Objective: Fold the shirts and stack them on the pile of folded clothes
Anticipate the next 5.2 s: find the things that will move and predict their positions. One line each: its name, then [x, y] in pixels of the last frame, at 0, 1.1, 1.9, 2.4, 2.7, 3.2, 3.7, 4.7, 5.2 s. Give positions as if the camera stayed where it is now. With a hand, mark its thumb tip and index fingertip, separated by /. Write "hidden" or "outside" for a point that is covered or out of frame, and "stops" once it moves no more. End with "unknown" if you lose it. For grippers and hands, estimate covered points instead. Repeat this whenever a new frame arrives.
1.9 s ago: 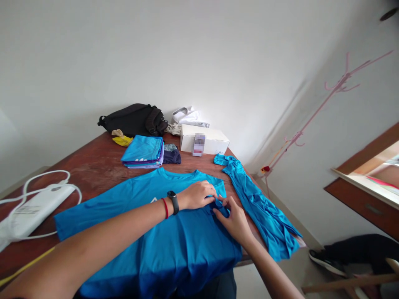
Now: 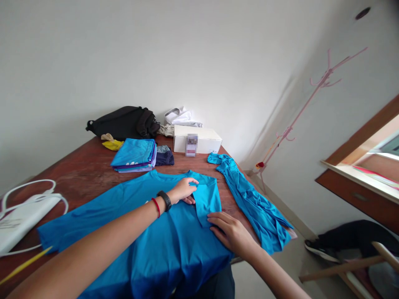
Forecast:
left hand: [198, 190]/[199, 184] [219, 225]/[215, 196] [93, 227]/[83, 221] [76, 235]/[64, 243] [88, 225]/[79, 228] [128, 224]/[128, 206] [98, 241]/[108, 225] [94, 244]/[109, 234] [88, 250]/[111, 230]
right hand: [213, 229]/[205, 225] [208, 190]/[207, 182] [171, 209]/[169, 189] [142, 206]/[138, 204] [145, 202]/[141, 203] [146, 202]/[140, 198] [145, 204]/[138, 197] [136, 192]/[137, 193] [147, 187]/[144, 184]

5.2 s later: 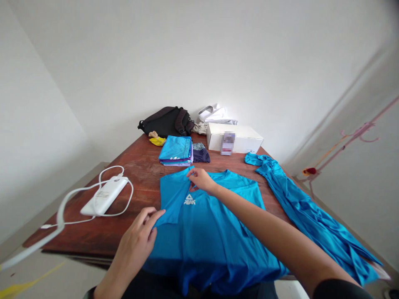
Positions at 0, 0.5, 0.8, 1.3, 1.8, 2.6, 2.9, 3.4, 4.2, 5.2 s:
left hand: [151, 224]/[165, 212] [156, 223]/[170, 216] [168, 224]/[176, 224] [180, 217]/[185, 204] [200, 193]/[199, 193] [200, 192]/[202, 180] [199, 189]/[199, 175] [181, 242]/[190, 217] [288, 297]/[259, 273] [257, 256]/[244, 256]
right hand: [189, 180]/[187, 177] [195, 184]/[193, 181] [195, 186]/[192, 182] [201, 186]/[198, 184] [233, 189]/[231, 187] [229, 203]/[223, 186] [233, 198]/[228, 181] outside/[296, 294] [279, 257]/[257, 256] outside

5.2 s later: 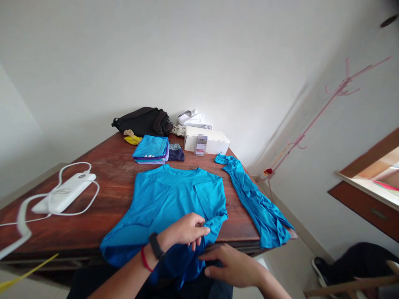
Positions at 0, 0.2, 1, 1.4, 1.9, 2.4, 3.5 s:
left hand: [211, 233]/[201, 234] [213, 231]/[202, 234] [190, 242]/[186, 230] [180, 217]/[171, 224] [180, 204]/[175, 210] [179, 204]/[174, 210] [181, 227]/[188, 218]
right hand: [205, 278]/[197, 270] [204, 276]/[201, 281] [201, 212]/[192, 212] [193, 229]/[193, 230] [187, 238]/[178, 218] [180, 259]/[177, 237] [200, 217]/[196, 211]

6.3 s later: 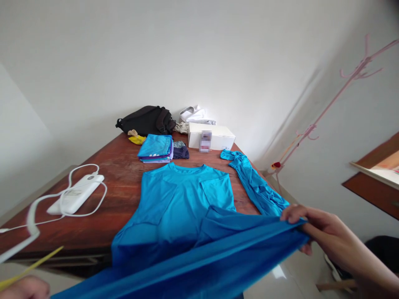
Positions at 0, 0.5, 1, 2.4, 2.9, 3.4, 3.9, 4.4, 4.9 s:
blue T-shirt with white print: [181, 233] [184, 229] [187, 225] hidden hidden [190, 228] [187, 204] stops

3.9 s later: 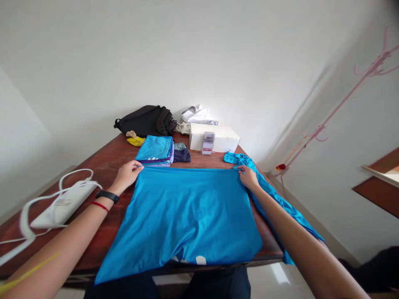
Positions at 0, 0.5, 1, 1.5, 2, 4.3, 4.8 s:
blue T-shirt with white print: [188, 213] [186, 212] [187, 211] [187, 212] [187, 213] [189, 229] [190, 226]
left hand: [143, 167]/[142, 167] [142, 177]/[135, 170] [108, 277]/[103, 259] [108, 268]/[103, 259] [104, 267]/[99, 256] [95, 286]/[97, 276] [93, 247]/[62, 250]
right hand: [241, 171]/[237, 168] [242, 183]/[245, 179] [260, 253]/[252, 241] [256, 245]/[257, 250] [255, 250]/[257, 253] [279, 268]/[275, 259] [316, 243]/[310, 236]

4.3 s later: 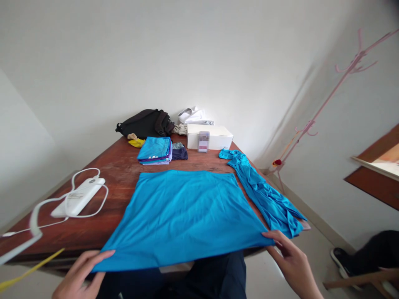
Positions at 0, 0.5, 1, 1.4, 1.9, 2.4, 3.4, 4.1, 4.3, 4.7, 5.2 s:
blue T-shirt with white print: [187, 218] [186, 211] [202, 234] [190, 200] [189, 197] [189, 201] [190, 208] [192, 199] [192, 200] [190, 203] [177, 201]
left hand: [107, 263]/[109, 255] [107, 225]/[83, 225] unknown
right hand: [264, 242]/[262, 237] [288, 215]/[286, 211] [278, 169]/[277, 167] [229, 163]/[230, 164] [231, 160]/[231, 162] [225, 164]/[226, 165] [225, 163]/[226, 164] [226, 164]/[227, 164] [225, 164]/[227, 163] [224, 161]/[226, 158] [186, 159]/[187, 160]

